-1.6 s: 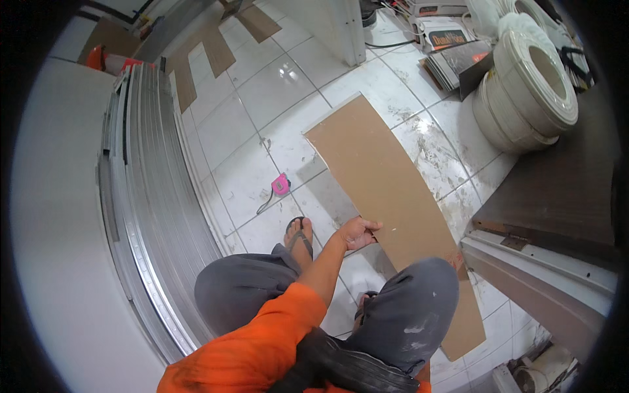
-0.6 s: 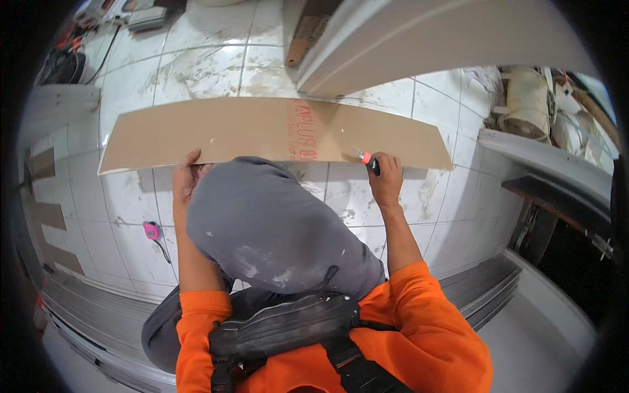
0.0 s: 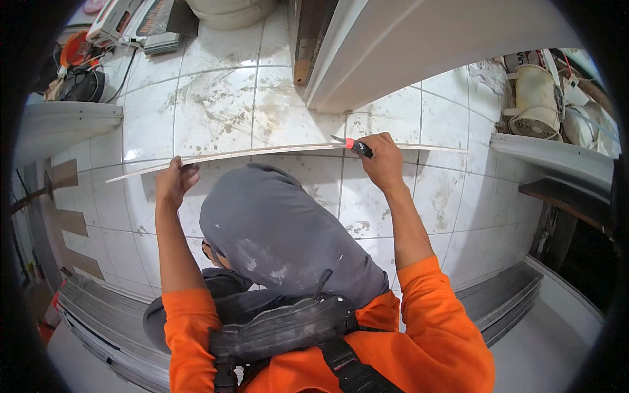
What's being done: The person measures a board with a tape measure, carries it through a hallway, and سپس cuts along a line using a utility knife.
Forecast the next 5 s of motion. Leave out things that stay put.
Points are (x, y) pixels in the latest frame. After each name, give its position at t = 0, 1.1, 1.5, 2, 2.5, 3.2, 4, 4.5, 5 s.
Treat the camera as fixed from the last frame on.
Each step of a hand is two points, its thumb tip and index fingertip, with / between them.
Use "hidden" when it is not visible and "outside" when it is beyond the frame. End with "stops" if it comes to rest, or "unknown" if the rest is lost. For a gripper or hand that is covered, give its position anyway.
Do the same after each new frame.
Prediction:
long brown gypsum board strip: (290, 148) (301, 139) (288, 142) (263, 145) (277, 142) (294, 170) (301, 153) stops
red and black utility knife: (356, 146) (370, 163) (364, 164) (365, 163) (399, 166) (383, 207) (380, 187) (373, 175) (394, 174)
left hand: (178, 156)/(185, 164) (244, 148)/(237, 143) (243, 151)/(240, 143) (237, 152)/(226, 145) (227, 150)/(222, 143) (207, 194)/(224, 174) (207, 174)/(216, 158) (209, 171)/(215, 157) (210, 168)/(216, 155)
right hand: (364, 152)/(361, 143) (377, 154)/(362, 154) (367, 155)/(356, 159) (370, 151)/(360, 155) (396, 158)/(395, 166) (386, 203)/(380, 197) (382, 182)/(376, 177) (373, 171)/(367, 170) (396, 169)/(388, 171)

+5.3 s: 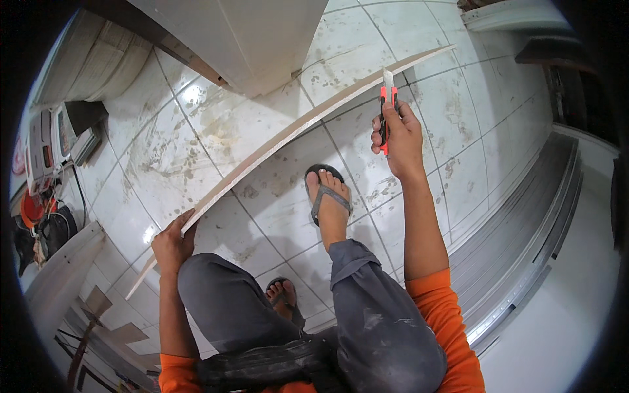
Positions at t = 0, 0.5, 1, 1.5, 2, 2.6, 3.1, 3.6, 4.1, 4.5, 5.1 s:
long brown gypsum board strip: (273, 145) (273, 147) (273, 146) (269, 149) (269, 150) (268, 149) (269, 150) (266, 150) stops
red and black utility knife: (387, 112) (384, 115) (372, 127) (367, 127) (368, 129) (354, 140) (356, 133) (347, 139) (336, 152) (341, 142) (339, 146)
right hand: (386, 103)/(381, 108) (383, 107)/(376, 113) (374, 117)/(364, 120) (368, 119)/(361, 127) (367, 124)/(359, 129) (356, 131)/(349, 139) (353, 128)/(346, 136) (347, 132)/(341, 139) (337, 145)/(330, 151) (342, 135)/(336, 143) (337, 140)/(328, 142)

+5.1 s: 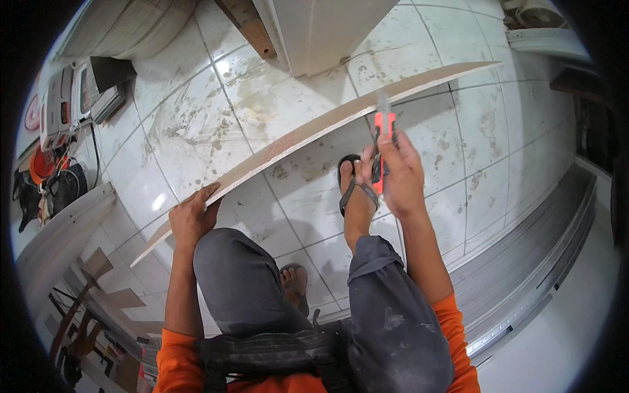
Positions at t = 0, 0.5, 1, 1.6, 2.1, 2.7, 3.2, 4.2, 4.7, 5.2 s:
long brown gypsum board strip: (298, 136) (295, 136) (290, 138) (291, 138) (287, 140) (282, 142) (276, 144) (263, 149) (274, 142) (308, 121)
red and black utility knife: (383, 140) (373, 145) (388, 132) (370, 140) (394, 125) (361, 136) (383, 116) (341, 138) (328, 144) (401, 109)
right hand: (384, 133)/(373, 134) (375, 131)/(363, 137) (389, 124)/(379, 127) (378, 140)/(381, 111) (374, 136)/(382, 106) (366, 140)/(365, 118) (370, 131)/(371, 109) (332, 150)/(331, 126) (325, 153)/(322, 135) (407, 114)/(397, 106)

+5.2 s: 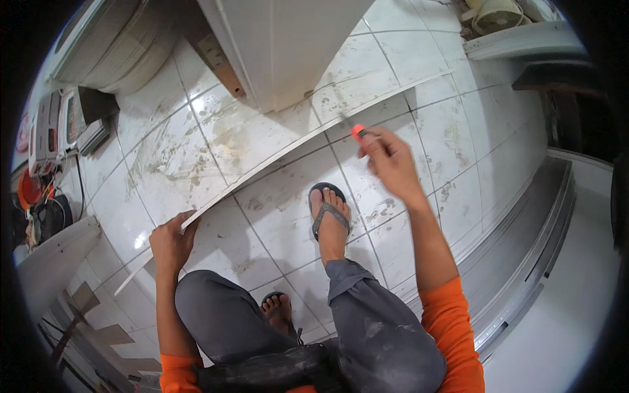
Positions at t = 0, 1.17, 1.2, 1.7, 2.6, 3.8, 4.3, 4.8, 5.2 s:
long brown gypsum board strip: (280, 154) (307, 142) (308, 141) (309, 142) (312, 141) (305, 143) (282, 157) (249, 171) (279, 151)
red and black utility knife: (362, 135) (435, 100) (439, 97) (461, 84) (463, 84) (447, 91) (407, 116) (288, 183) (381, 141)
left hand: (197, 222)/(191, 213) (194, 227)/(190, 217) (194, 227)/(190, 217) (192, 226)/(188, 217) (191, 228)/(188, 217) (195, 224)/(192, 214) (198, 224)/(193, 214) (199, 217)/(194, 210) (248, 179)/(239, 173)
right hand: (367, 139)/(359, 132) (432, 103)/(433, 99) (437, 100)/(437, 96) (457, 84)/(460, 85) (459, 87)/(461, 90) (444, 100)/(446, 87) (406, 128)/(409, 109) (291, 199)/(287, 169) (378, 149)/(381, 130)

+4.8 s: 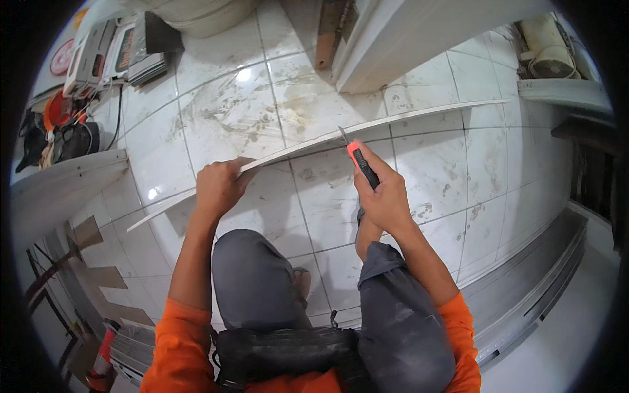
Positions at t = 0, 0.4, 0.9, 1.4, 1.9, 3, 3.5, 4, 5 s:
long brown gypsum board strip: (316, 140) (354, 128) (379, 126) (367, 129) (364, 124) (338, 128) (349, 124) (344, 126) (333, 136)
red and black utility knife: (360, 159) (447, 145) (471, 130) (422, 142) (438, 134) (423, 127) (440, 122) (388, 132) (360, 145)
left hand: (253, 172)/(248, 163) (318, 146)/(308, 139) (327, 145)/(325, 131) (257, 166)/(256, 155) (258, 163)/(255, 153) (261, 161)/(254, 154) (259, 160)/(247, 157) (260, 159)/(254, 153) (207, 187)/(206, 177)
right hand: (359, 175)/(361, 146) (443, 152)/(447, 137) (475, 132)/(472, 122) (434, 145)/(431, 131) (444, 137)/(442, 125) (411, 138)/(414, 121) (430, 129)/(431, 116) (395, 147)/(386, 137) (351, 151)/(355, 133)

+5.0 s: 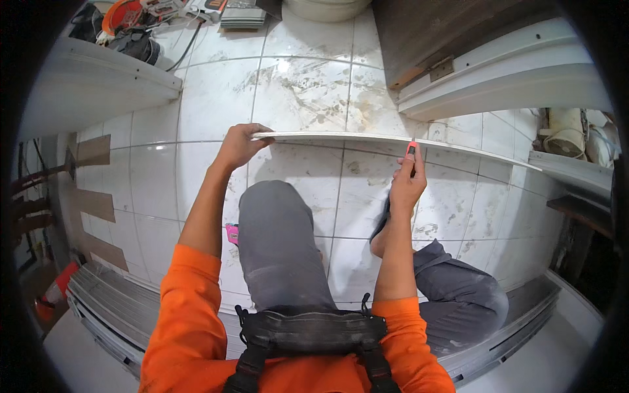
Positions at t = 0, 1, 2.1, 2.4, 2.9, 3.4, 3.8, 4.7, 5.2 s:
long brown gypsum board strip: (393, 141) (393, 139) (384, 135) (383, 133) (379, 136) (374, 135) stops
red and black utility knife: (412, 154) (411, 155) (326, 147) (357, 141) (327, 150) (270, 157) (266, 157) (267, 159) (301, 148)
right hand: (406, 156)/(410, 145) (398, 158)/(405, 147) (323, 156)/(333, 138) (348, 147)/(356, 134) (315, 158)/(326, 142) (275, 164)/(283, 145) (272, 166)/(279, 146) (274, 168)/(279, 147) (294, 161)/(300, 140)

